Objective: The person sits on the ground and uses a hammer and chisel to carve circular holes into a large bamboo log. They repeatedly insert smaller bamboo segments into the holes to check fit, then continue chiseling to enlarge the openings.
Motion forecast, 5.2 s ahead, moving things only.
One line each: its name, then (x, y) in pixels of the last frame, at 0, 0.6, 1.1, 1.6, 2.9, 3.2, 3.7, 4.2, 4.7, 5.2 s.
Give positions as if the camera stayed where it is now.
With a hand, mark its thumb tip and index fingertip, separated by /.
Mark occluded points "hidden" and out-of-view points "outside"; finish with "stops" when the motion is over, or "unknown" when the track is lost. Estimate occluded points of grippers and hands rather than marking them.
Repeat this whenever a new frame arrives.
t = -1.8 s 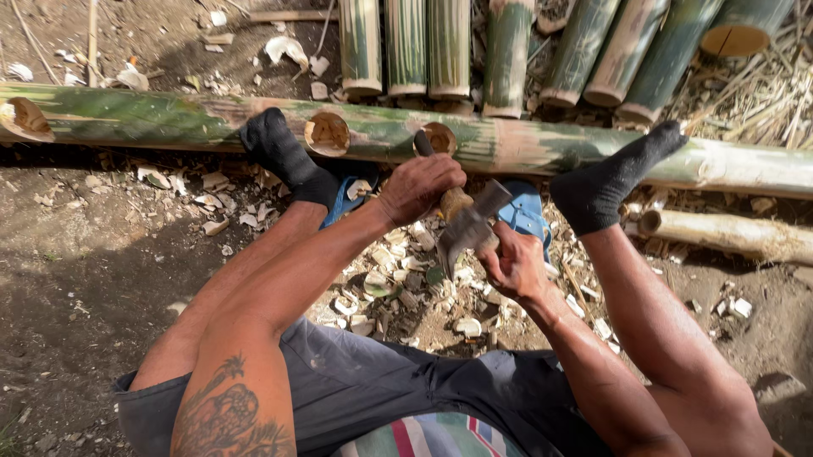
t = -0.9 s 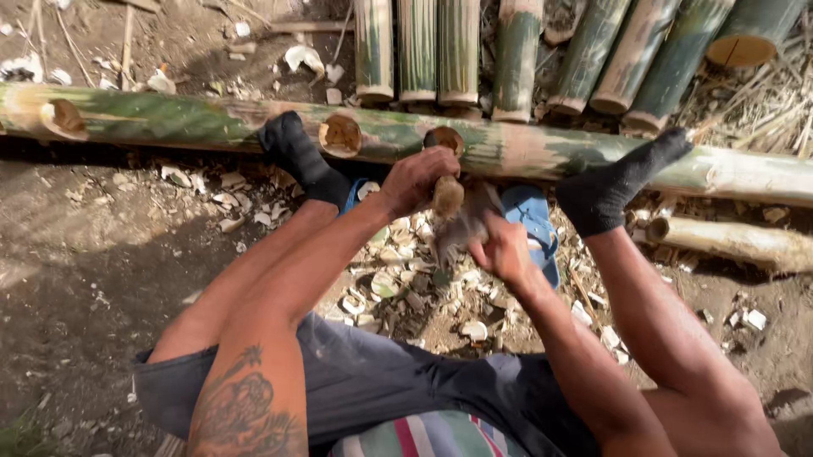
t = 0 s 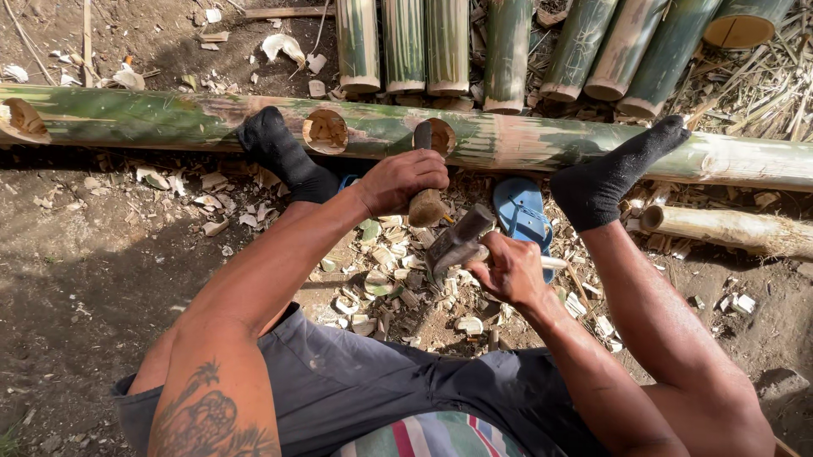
claw hammer with pale handle: (478, 250) (442, 267) (437, 264) (437, 247) (475, 256) (492, 268) (473, 258) (484, 234) (494, 249) (494, 238)
wooden-handled chisel: (426, 178) (427, 173) (419, 188) (412, 175) (440, 186) (448, 190) (451, 189) (452, 178) (459, 191) (469, 173)
left hand: (436, 200)/(443, 185) (435, 193)/(439, 175) (421, 208)/(432, 195) (416, 193)/(429, 181) (441, 203)/(457, 206) (443, 203)/(466, 210) (454, 198)/(475, 204) (457, 187)/(473, 192) (462, 208)/(482, 212) (488, 210)/(497, 200)
right hand: (460, 257)/(482, 244) (434, 275)/(461, 257) (427, 286)/(457, 271) (429, 261)/(454, 252) (467, 267)/(491, 259) (482, 283)/(506, 280) (469, 266)/(495, 270) (477, 251)/(504, 255) (486, 261)/(513, 265) (490, 253)/(516, 263)

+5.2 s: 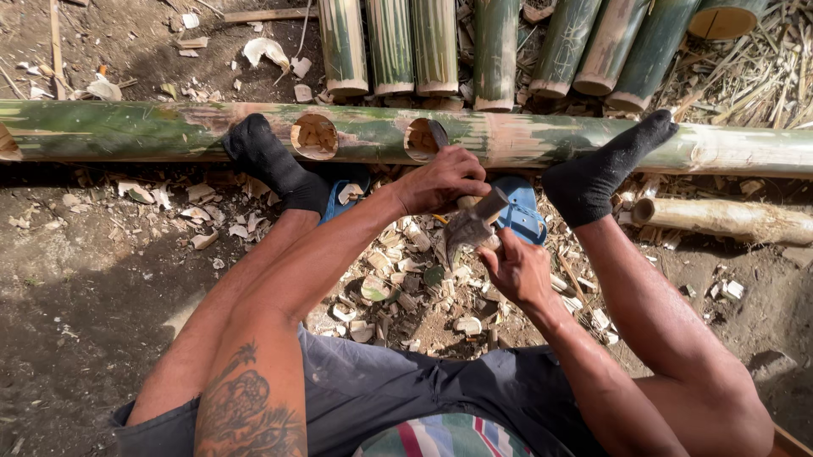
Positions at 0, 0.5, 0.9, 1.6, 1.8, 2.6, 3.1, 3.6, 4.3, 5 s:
claw hammer with pale handle: (485, 236) (496, 221) (498, 221) (463, 258) (453, 261) (410, 237) (427, 252) (430, 254) (437, 213) (462, 160)
wooden-handled chisel: (457, 173) (461, 159) (456, 164) (403, 175) (399, 174) (396, 163) (399, 169) (402, 171) (402, 157) (411, 146)
left hand: (479, 209)/(488, 199) (483, 196)/(494, 180) (456, 192)/(479, 176) (406, 200)/(419, 184) (405, 204)/(416, 185) (405, 198)/(416, 172) (404, 188)/(416, 174) (400, 176)/(420, 178) (416, 180)/(435, 165) (443, 163)/(449, 138)
right hand: (482, 252)/(508, 261) (501, 233)/(506, 243) (498, 227)/(511, 236) (453, 266)/(484, 269) (444, 274)/(468, 262) (406, 251)/(430, 238) (422, 265)/(449, 254) (425, 271)/(450, 259) (434, 235)/(463, 232) (463, 167)/(477, 171)

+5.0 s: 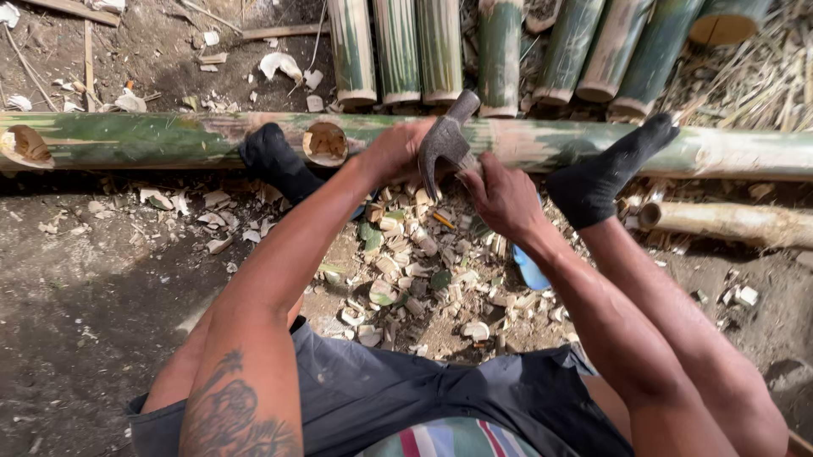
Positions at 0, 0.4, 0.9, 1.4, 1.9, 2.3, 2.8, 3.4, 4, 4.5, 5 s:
claw hammer with pale handle: (465, 161) (520, 186) (513, 153) (472, 179) (481, 238) (481, 238) (487, 228) (546, 201) (570, 254) (503, 213) (489, 248)
wooden-handled chisel: (415, 150) (427, 160) (427, 152) (387, 118) (430, 205) (422, 214) stops
short green bamboo segment: (500, 53) (500, 53) (500, 53) (500, 53) (500, 53) (496, 15) (469, 108) (460, 155) (458, 195) (501, 295) (607, 167)
left hand: (447, 167)/(452, 142) (426, 179)/(451, 159) (439, 167)/(448, 152) (406, 122)/(410, 103) (443, 215)/(429, 175) (441, 171)/(433, 159) (460, 150)/(418, 60) (458, 154)/(424, 68) (477, 163)/(438, 80) (550, 211)/(483, 118) (546, 237)/(629, 241)
right hand: (467, 169)/(480, 172) (513, 196)/(524, 198) (509, 170)/(517, 169) (476, 183)/(482, 203) (482, 140)/(503, 124) (470, 72)/(469, 71) (485, 235)/(486, 220) (548, 208)/(549, 193) (563, 224)/(587, 215) (507, 217)/(515, 219) (618, 198)/(554, 186)

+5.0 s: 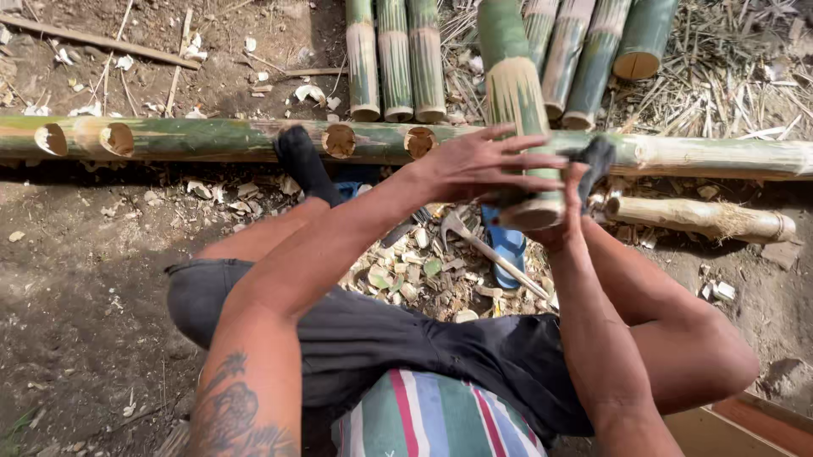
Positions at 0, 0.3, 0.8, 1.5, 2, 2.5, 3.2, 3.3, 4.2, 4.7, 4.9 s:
long bamboo log with holes: (398, 143) (398, 143) (374, 150) (345, 150) (318, 142) stops
short green bamboo segment: (518, 108) (486, 60) (431, 44) stops
short yellow pencil: hidden hidden hidden hidden hidden (417, 192) (427, 166) (426, 166) (428, 149) stops
left hand: (501, 205)/(556, 182) (412, 173)/(422, 133) (437, 185)/(440, 146) (402, 187)/(427, 144) (391, 185)/(400, 135) (394, 186)/(396, 137) (382, 177)/(400, 138) stops
right hand: (559, 173)/(508, 170) (477, 129)/(486, 120) (442, 125)/(453, 100) (460, 188)/(459, 139) (419, 234)/(429, 226) (433, 198)/(433, 195) (416, 168)/(423, 166) (417, 169)/(419, 164) (421, 153)/(424, 156) stops

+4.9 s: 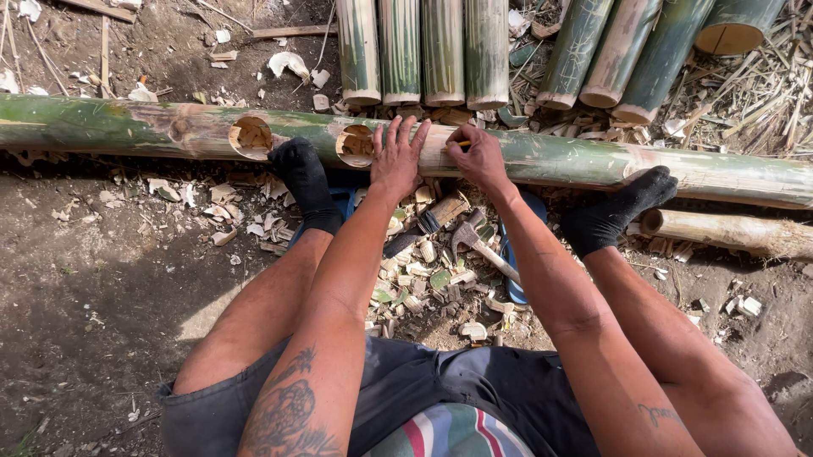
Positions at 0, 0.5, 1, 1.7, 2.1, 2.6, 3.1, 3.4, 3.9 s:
short green bamboo segment with scratch marks: (573, 51) (587, 27) (594, 65) (557, 131) (586, 175) (575, 165) (569, 175) (567, 166) (562, 149)
left hand: (401, 166)/(427, 117) (496, 176)/(498, 134) (487, 142)/(483, 126) (607, 157)/(587, 13) (577, 230)/(579, 102) (565, 229)/(553, 93) (559, 232)/(549, 101) (559, 227)/(542, 104) (566, 209)/(534, 96)
right hand: (454, 135)/(453, 138) (543, 88)/(589, 92) (591, 146)/(554, 136) (485, 195)/(502, 142) (475, 164)/(486, 135) (480, 156)/(491, 128) (479, 153)/(487, 126) (479, 154)/(485, 126) (487, 158)/(492, 133)

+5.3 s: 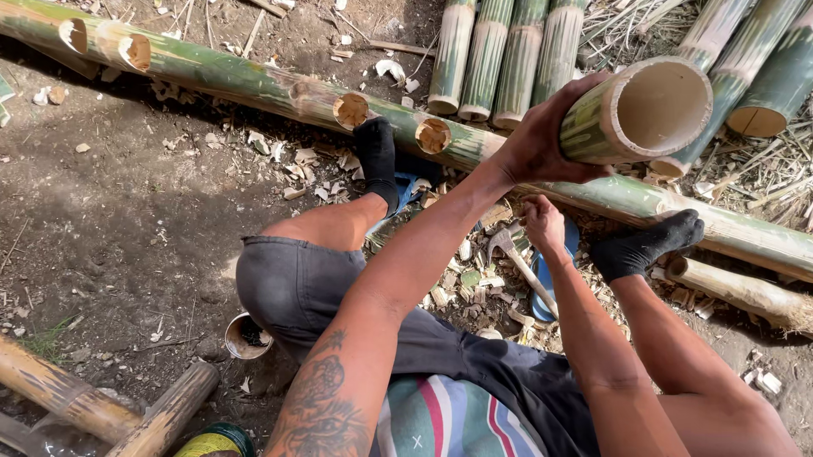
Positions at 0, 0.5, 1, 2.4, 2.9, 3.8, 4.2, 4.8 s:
short green bamboo segment with scratch marks: (616, 122) (621, 120) (606, 113) (618, 120) (603, 130) (596, 140) (597, 135) (609, 125)
left hand: (606, 181)/(603, 79) (614, 179)/(615, 82) (602, 178)/(602, 85) (597, 182)/(611, 78) (591, 186)/(602, 83) (585, 186)/(597, 91) (586, 179)/(595, 88) (586, 178)/(600, 79)
right hand: (530, 203)/(523, 201) (513, 202)/(509, 199) (511, 213)/(510, 207) (489, 186)/(489, 181) (500, 181)/(505, 162) (506, 172)/(504, 154) (534, 187)/(539, 169) (529, 171)/(533, 156)

